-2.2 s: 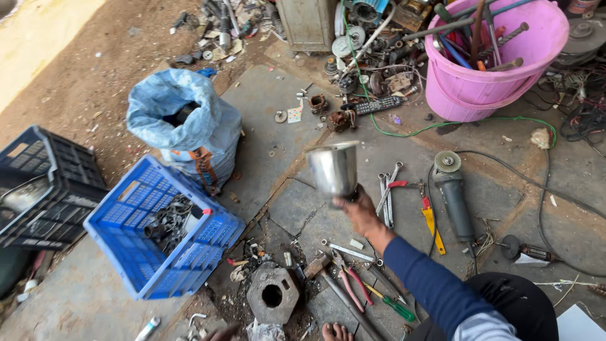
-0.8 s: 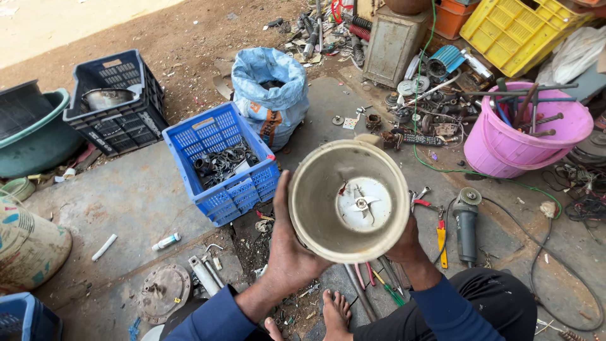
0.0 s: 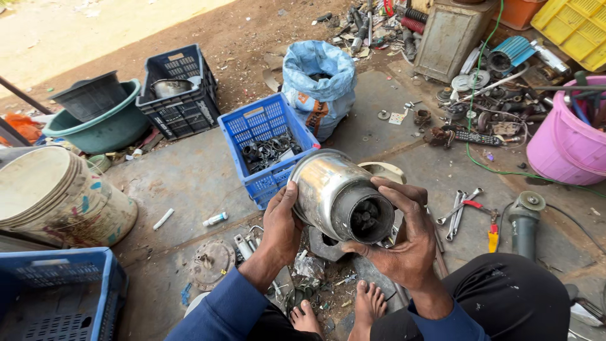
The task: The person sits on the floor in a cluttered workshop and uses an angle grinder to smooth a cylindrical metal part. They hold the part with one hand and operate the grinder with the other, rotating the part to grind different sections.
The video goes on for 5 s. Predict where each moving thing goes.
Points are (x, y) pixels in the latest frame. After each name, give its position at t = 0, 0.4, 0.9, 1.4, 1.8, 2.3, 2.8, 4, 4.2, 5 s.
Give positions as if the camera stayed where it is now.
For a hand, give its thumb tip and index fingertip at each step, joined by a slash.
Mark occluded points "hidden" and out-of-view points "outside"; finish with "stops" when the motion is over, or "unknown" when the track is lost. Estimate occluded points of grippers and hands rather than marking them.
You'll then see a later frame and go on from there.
steel mixer jar with handle: (341, 197) (317, 181) (356, 210) (389, 238) (406, 227) (378, 128) (367, 100) stops
left hand: (290, 184)/(307, 182) (311, 207)/(292, 195) (332, 234)/(336, 230) (354, 228)/(359, 197) (342, 242)/(345, 221) (316, 231)/(317, 221) (321, 240)/(324, 226) (316, 270)/(321, 248) (317, 272)/(321, 250) (339, 273)/(341, 245)
right hand: (345, 248)/(383, 189) (344, 228)/(361, 182) (383, 230)/(398, 172) (419, 237)/(424, 221) (430, 233)/(438, 225) (389, 135)/(399, 133) (397, 242)/(394, 234) (415, 252)/(413, 240) (416, 250)/(416, 241) (484, 210)/(484, 203)

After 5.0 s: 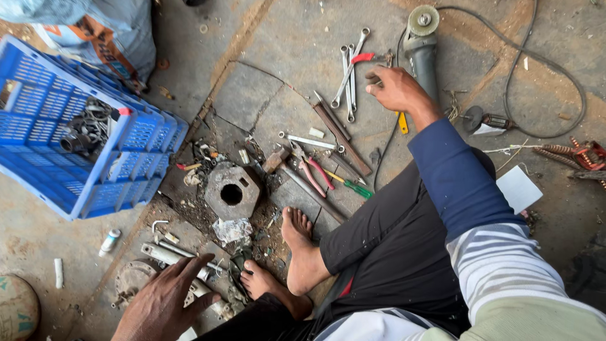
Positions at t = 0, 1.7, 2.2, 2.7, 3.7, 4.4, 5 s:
off-white metal tube: hidden hidden hidden hidden (169, 307) (156, 282) (149, 290)

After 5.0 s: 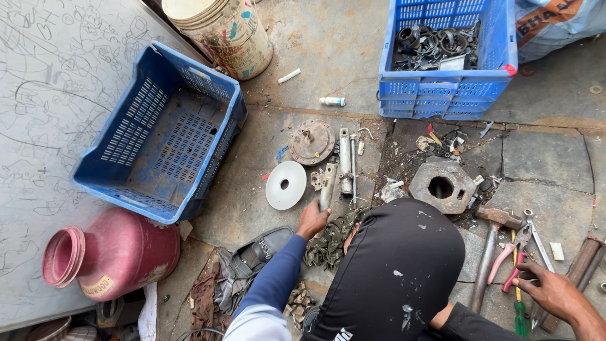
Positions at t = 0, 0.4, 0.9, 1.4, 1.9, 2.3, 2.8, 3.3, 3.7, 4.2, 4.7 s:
off-white metal tube: (328, 188) (345, 148) (451, 163) (445, 211) (447, 207) (439, 205) (443, 210) stops
hammer with metal handle: (490, 251) (490, 251) (490, 251) (490, 251) (490, 251) (490, 251) (490, 251) (507, 272) (517, 251) outside outside
left hand: (330, 210)/(323, 204) (336, 173)/(329, 155) (411, 179)/(413, 163) (419, 228)/(412, 208) (433, 226)/(418, 213) (428, 231)/(418, 217) (426, 236)/(414, 218) stops
right hand: (508, 277)/(519, 267) (511, 284)/(516, 270) (525, 291)/(529, 275) (524, 294)/(529, 278) (521, 293)/(526, 277) (517, 292)/(524, 275) (476, 295)/(495, 298) (480, 294)/(497, 294) (498, 276)/(507, 279) (586, 260)/(595, 267) outside

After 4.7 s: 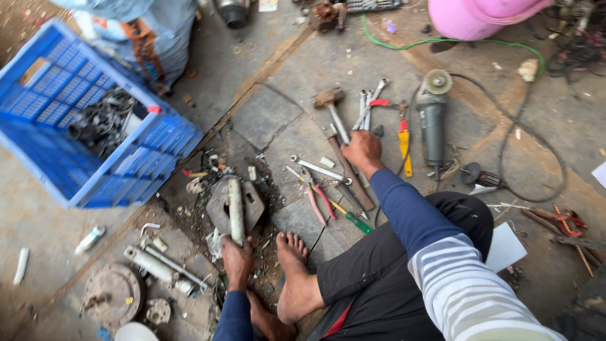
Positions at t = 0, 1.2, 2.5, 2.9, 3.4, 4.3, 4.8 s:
grey angle grinder: hidden (448, 81) (328, 148) (281, 167) (282, 166) (289, 170) (294, 176)
left hand: (249, 237)/(231, 238) (248, 236)/(228, 235) (225, 262)/(221, 252) (310, 242)/(288, 206) (301, 227)/(290, 203) (312, 231)/(308, 220) (267, 224)/(239, 218)
right hand: (344, 145)/(352, 141) (428, 105)/(454, 89) (329, 183)/(337, 155) (275, 196)/(279, 174) (298, 167)/(274, 172) (308, 156)/(278, 174) (281, 178)/(290, 170)

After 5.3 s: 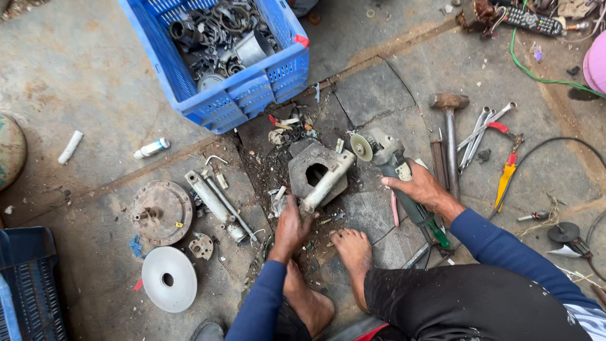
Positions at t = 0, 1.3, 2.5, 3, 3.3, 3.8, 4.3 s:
left hand: (315, 212)/(298, 199) (322, 202)/(297, 201) stops
right hand: (385, 183)/(392, 171) (380, 187)/(393, 169) (379, 185)/(397, 168) (379, 184)/(398, 165) (379, 185)/(398, 166) (380, 185)/(400, 165) (381, 185)/(403, 160)

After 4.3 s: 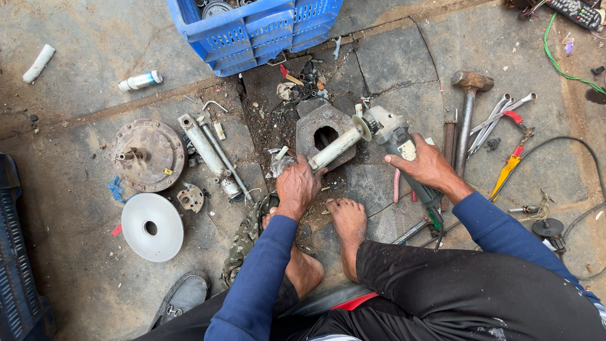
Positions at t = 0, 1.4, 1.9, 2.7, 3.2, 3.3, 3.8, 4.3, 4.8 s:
off-white metal tube: (334, 151) (343, 141) (342, 141) (343, 139) stops
left hand: (325, 170)/(301, 165) (340, 157)/(324, 142) (345, 155)/(323, 143) (346, 151)/(324, 142) stops
right hand: (388, 160)/(412, 138) (394, 168)/(413, 152) (389, 170)/(413, 150) (386, 165)/(412, 146) (386, 164)/(412, 146) (387, 164)/(413, 145) (387, 163)/(417, 139) (388, 162)/(415, 142) (388, 162)/(415, 146)

